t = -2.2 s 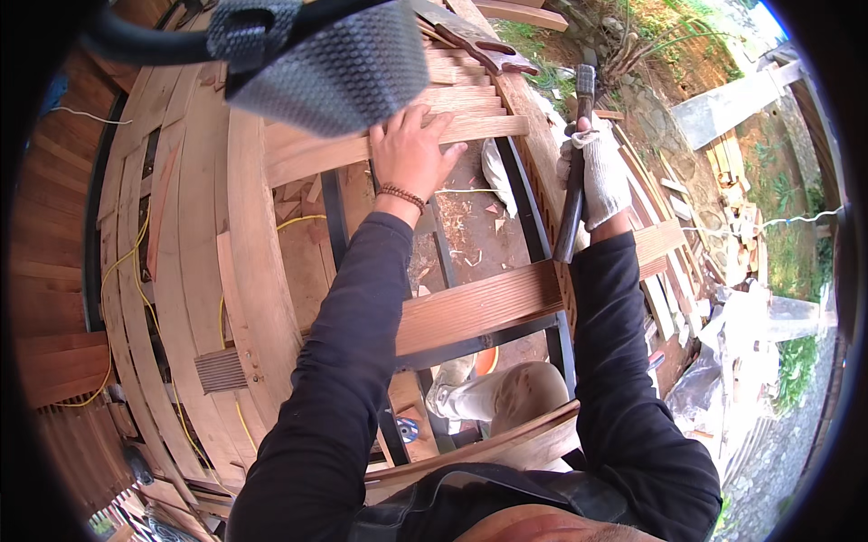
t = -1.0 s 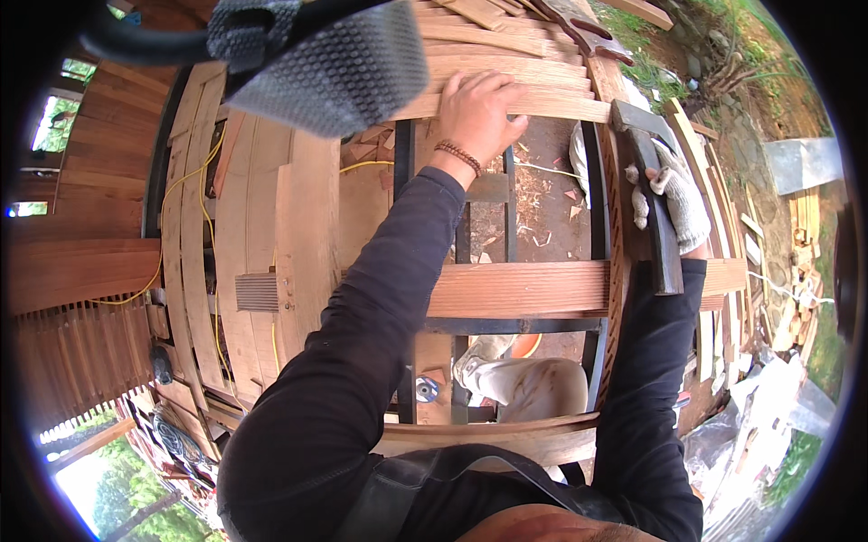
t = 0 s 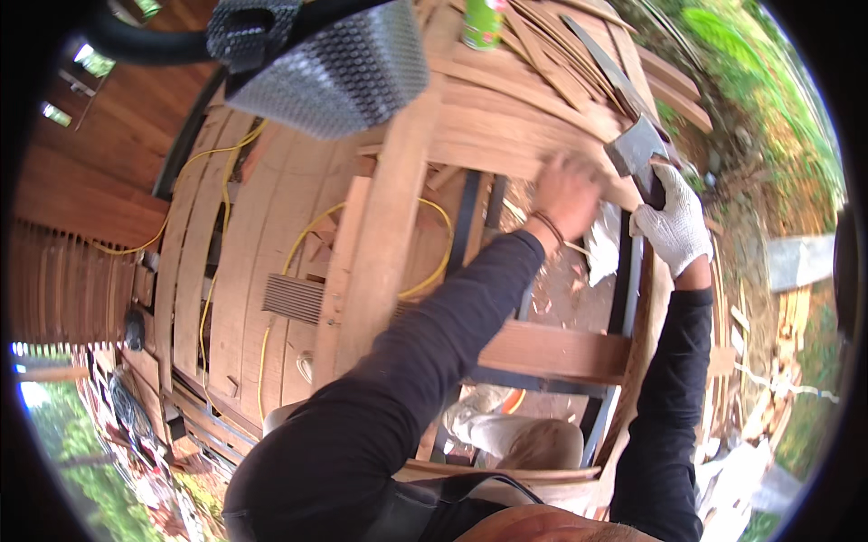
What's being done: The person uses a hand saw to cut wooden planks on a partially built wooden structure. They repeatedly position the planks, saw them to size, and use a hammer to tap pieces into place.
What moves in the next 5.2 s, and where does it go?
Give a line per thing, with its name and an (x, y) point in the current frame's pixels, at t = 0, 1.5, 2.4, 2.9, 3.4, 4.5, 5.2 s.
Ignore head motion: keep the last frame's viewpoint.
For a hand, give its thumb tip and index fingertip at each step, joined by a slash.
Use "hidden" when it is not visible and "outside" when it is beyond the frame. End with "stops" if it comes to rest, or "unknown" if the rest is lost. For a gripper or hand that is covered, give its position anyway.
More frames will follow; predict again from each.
hatchet with dark handle: (646, 169) hidden hidden hidden hidden hidden (518, 102)
hand saw with brown handle: (606, 70) (698, 247) (685, 342) (670, 392) (676, 392) (678, 387) (667, 355)
thin wooden slat: (532, 167) (622, 196) hidden hidden hidden (555, 155) (555, 155)
left hand: (597, 202)/(598, 182) (598, 205)/(605, 181) (544, 346)/(544, 329) (472, 443)/(438, 436) (473, 440)/(445, 429) (467, 435)/(441, 428) (475, 439)/(454, 434)
right hand: (639, 213)/(647, 171) (661, 299)/(687, 284) (659, 294)/(682, 285) (627, 419)/(654, 404) (627, 421)/(642, 415) (625, 421)/(647, 406) (627, 415)/(647, 403)

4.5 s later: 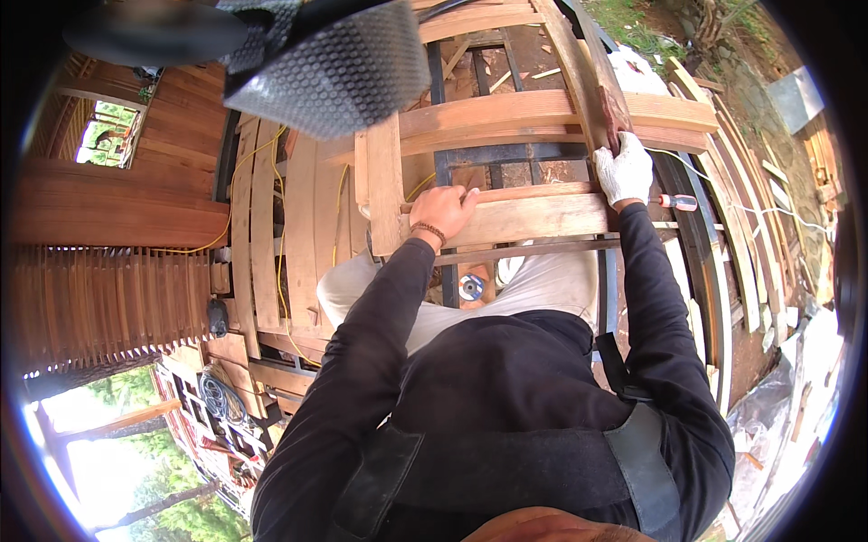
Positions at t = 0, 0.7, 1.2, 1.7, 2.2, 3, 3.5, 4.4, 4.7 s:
hand saw with brown handle: (606, 88) (596, 82) (593, 81) (595, 100) (599, 105) (597, 113) (600, 91) (601, 87) (617, 98)
left hand: (475, 192)/(460, 205) (481, 192)/(470, 205) (480, 191)/(469, 203) (473, 218)/(458, 227) (478, 199)/(460, 210) (475, 193)/(458, 207) (480, 189)/(462, 201) (465, 186)/(451, 194) (467, 198)/(457, 204)
right hand: (602, 148)/(616, 135) (610, 154)/(623, 141) (605, 153)/(617, 141) (604, 185)/(616, 159) (602, 163)/(615, 148) (598, 151)/(615, 138) (605, 154)/(618, 148) (591, 153)/(603, 149) (612, 154)/(624, 143)

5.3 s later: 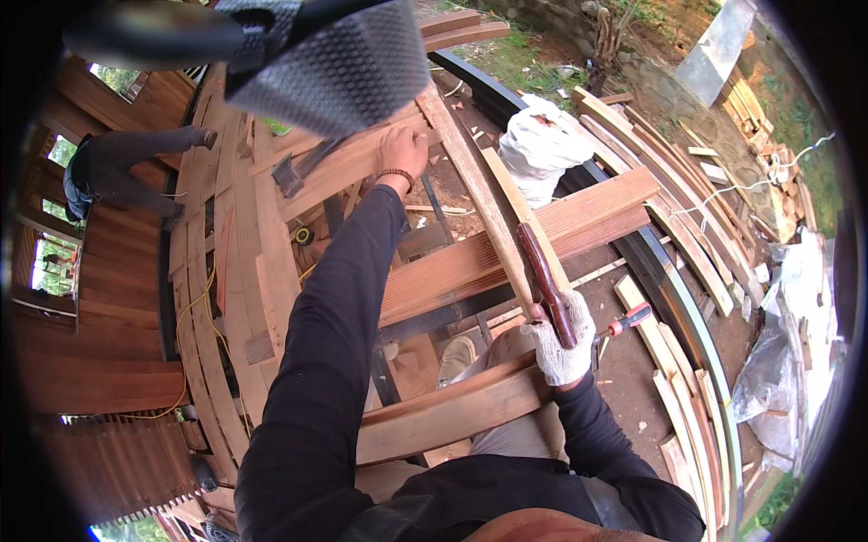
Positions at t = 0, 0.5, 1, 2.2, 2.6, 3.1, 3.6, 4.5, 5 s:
hand saw with brown handle: (522, 237) (513, 231) (518, 238) (507, 229) (502, 205) (506, 213) (493, 186) (492, 182) (482, 174)
left hand: (421, 133)/(413, 134) (436, 128)/(424, 141) (435, 127)/(424, 137) (429, 128)/(419, 136) (434, 128)/(423, 137) (438, 132)/(430, 138) (449, 143)/(439, 148) (438, 144)/(437, 142) (438, 145)/(436, 144)
right hand: (529, 319)/(546, 297) (523, 316)/(536, 299) (520, 324)/(538, 307) (519, 318)/(528, 302) (514, 290)/(527, 266) (520, 291)/(526, 269) (510, 271)/(517, 259) (509, 268)/(518, 251) (499, 257)/(506, 246)

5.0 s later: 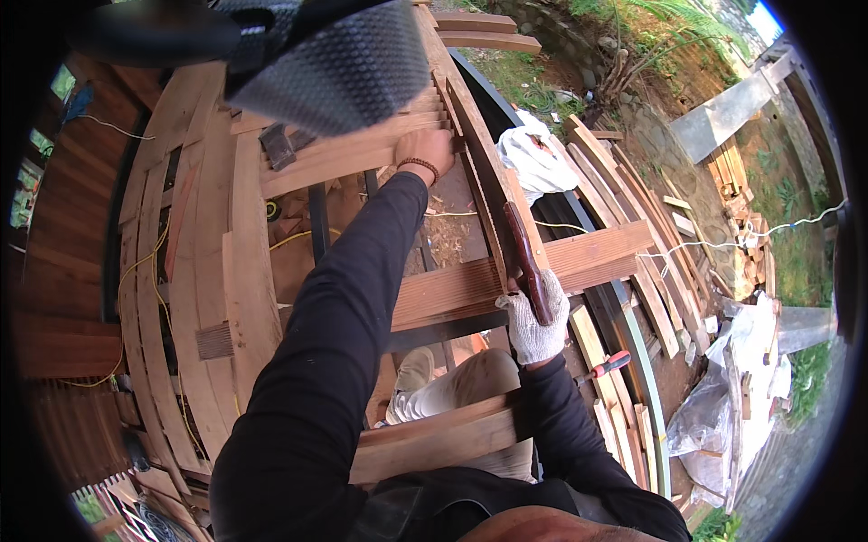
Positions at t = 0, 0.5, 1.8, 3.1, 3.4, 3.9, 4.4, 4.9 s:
hand saw with brown handle: (506, 201) (511, 220) (510, 206) (501, 174) (515, 232) (504, 194) (500, 171) (503, 175)
right hand: (508, 292)/(516, 281) (513, 315)/(520, 303) (510, 301)/(522, 283) (511, 276)/(522, 265) (512, 328)/(524, 315) (507, 290)/(516, 280) (503, 270)/(517, 253) (503, 272)/(513, 260)

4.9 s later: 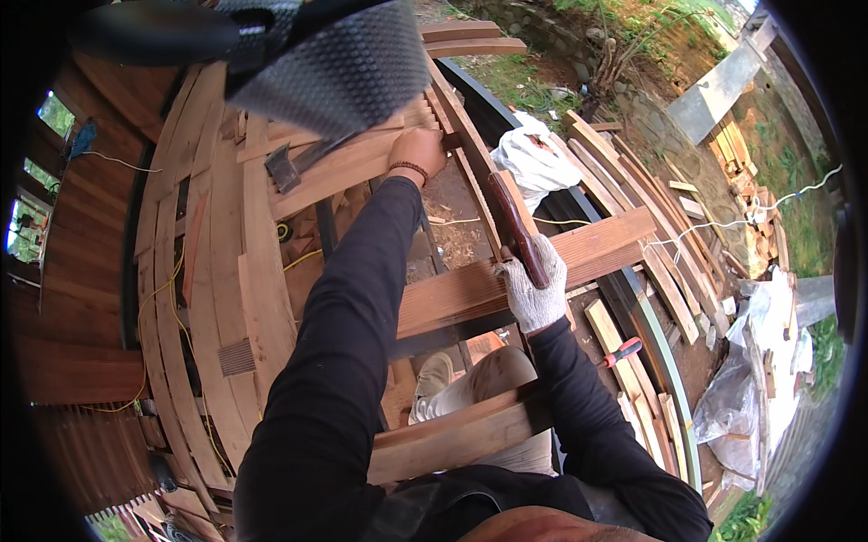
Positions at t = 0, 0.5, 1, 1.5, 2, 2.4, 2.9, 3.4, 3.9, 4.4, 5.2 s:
hand saw with brown handle: (494, 176) (502, 201) (508, 219) (507, 212) (518, 242) (495, 191) (504, 203) (492, 175) (503, 167) (425, 114) (442, 122)
left hand: (437, 149)/(435, 146) (438, 148)/(435, 145) (436, 149)/(432, 147) (438, 150)/(436, 145) (437, 149)/(432, 146) (436, 148)/(432, 147) (436, 148)/(432, 146) (439, 148)/(434, 145) (441, 156)/(434, 147) (439, 168)/(439, 148) (440, 169)/(444, 149)
right hand: (503, 268)/(511, 256) (511, 286)/(521, 275) (513, 299)/(524, 289) (512, 303)/(525, 287) (521, 326)/(533, 314) (504, 274)/(512, 264) (505, 286)/(516, 270) (498, 261)/(506, 249) (508, 245)/(516, 231) (471, 145)/(465, 137) (473, 189)/(499, 152)

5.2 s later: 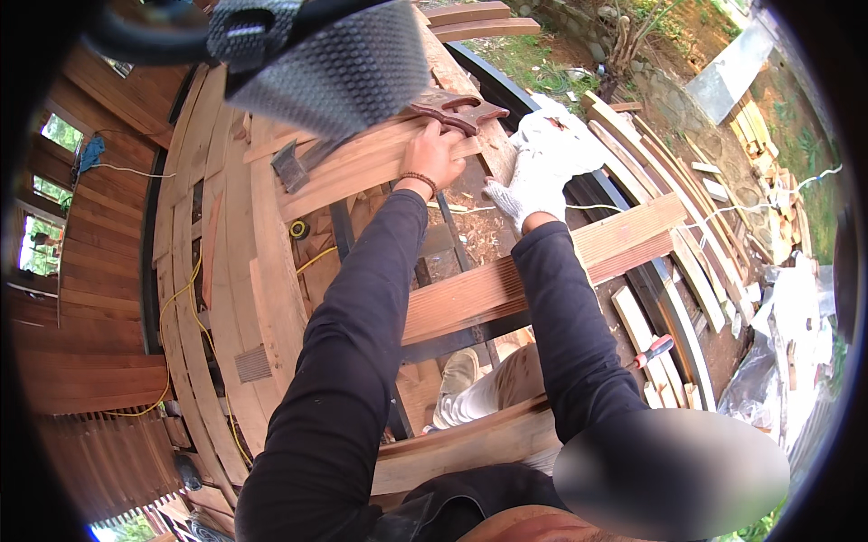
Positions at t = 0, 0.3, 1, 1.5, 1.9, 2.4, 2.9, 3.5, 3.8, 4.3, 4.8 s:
thin wooden slat: (376, 173) (380, 177) (379, 182) (376, 187) (376, 184) (338, 194) (334, 193) (321, 198) stops
left hand: (459, 158)/(461, 136) (455, 165)/(449, 155) (443, 137)/(429, 123) (439, 133)/(425, 117) (453, 130)/(436, 127) (453, 125)/(439, 118) (444, 123)/(431, 115) stops
right hand: (495, 178)/(521, 138) (490, 185)/(520, 136) (485, 180)/(512, 134) (486, 185)/(510, 141) stops

